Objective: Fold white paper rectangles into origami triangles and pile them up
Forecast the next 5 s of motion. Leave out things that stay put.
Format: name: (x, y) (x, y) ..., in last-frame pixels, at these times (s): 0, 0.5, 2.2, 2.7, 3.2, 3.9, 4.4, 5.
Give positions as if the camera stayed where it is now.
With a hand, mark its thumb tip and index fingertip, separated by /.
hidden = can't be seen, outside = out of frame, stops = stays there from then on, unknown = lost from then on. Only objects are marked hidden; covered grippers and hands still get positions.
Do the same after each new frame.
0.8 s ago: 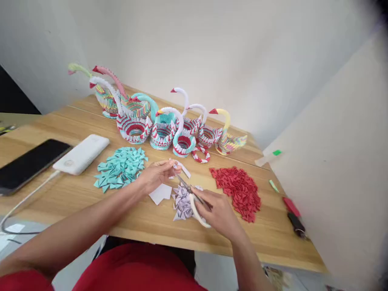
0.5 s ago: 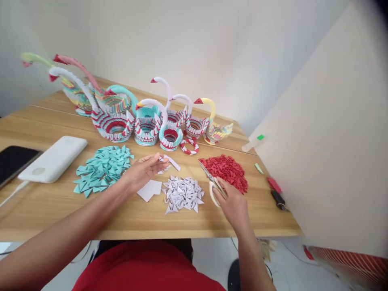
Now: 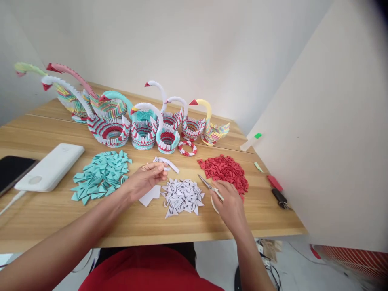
white-handled scissors: (211, 188) (214, 196) stops
white paper piece: (149, 196) (149, 196) (149, 196) (149, 196) (144, 192) (169, 166) (163, 168) (169, 170)
left hand: (164, 167)/(166, 167) (165, 169)/(163, 172) (146, 149)/(150, 156) (144, 148)/(148, 155) (147, 150)/(151, 158) (149, 150)/(157, 159) (163, 165)/(159, 172) (165, 169)/(162, 178)
right hand: (212, 190)/(209, 181) (168, 177)/(165, 173) unknown

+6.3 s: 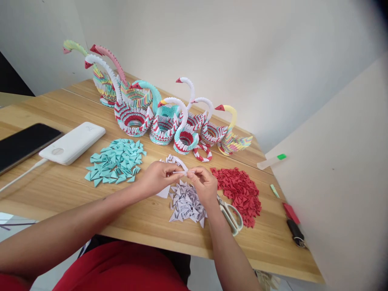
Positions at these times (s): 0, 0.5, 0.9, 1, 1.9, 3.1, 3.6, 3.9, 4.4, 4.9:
white paper piece: (184, 173) (185, 173) (184, 173) (184, 172) (183, 167) (174, 154) (175, 155) (175, 157) (183, 172) (187, 175)
left hand: (184, 174)/(182, 179) (184, 174)/(182, 180) (184, 175)/(182, 181) (183, 173)/(180, 179) (182, 166)/(178, 172) (172, 152)/(169, 161) (176, 153)/(171, 164) (177, 157)/(173, 168) (184, 171)/(177, 180) (184, 178)/(180, 185)
right hand: (189, 173)/(188, 174) (189, 173)/(188, 174) (189, 172)/(189, 175) (189, 172)/(188, 175) (188, 172)/(188, 178) (181, 201)/(179, 208) unknown

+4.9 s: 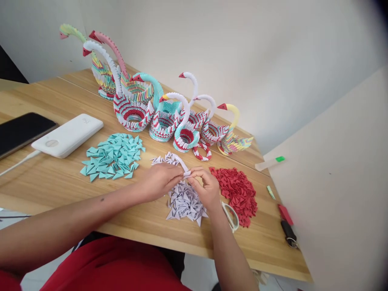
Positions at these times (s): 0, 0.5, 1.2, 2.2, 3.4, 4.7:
right hand: (189, 177)/(189, 178) (188, 177)/(190, 177) (187, 177)/(185, 170) (189, 176)/(188, 180) (191, 173)/(189, 173) (191, 177)/(184, 177)

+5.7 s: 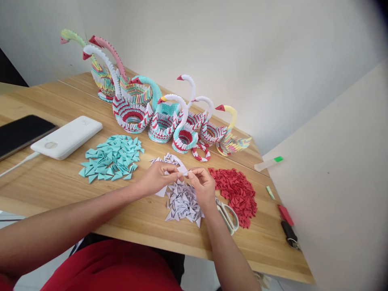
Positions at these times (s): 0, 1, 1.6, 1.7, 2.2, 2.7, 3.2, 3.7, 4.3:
right hand: (189, 173)/(189, 175) (186, 175)/(184, 172) (185, 175)/(185, 174) (187, 176)/(183, 176) (190, 177)/(182, 176) (187, 174)/(184, 169) (185, 174)/(184, 173) stops

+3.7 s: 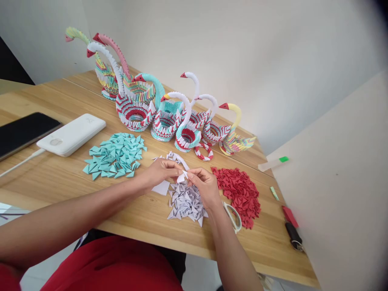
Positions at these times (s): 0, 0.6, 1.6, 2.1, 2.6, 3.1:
white paper piece: (182, 177) (183, 175) (184, 176) (183, 176) (184, 178) (187, 168)
right hand: (188, 173)/(187, 173) (187, 173)/(186, 171) (186, 174)/(185, 171) (187, 173)/(185, 173) (187, 173)/(187, 177) (198, 168)/(192, 172)

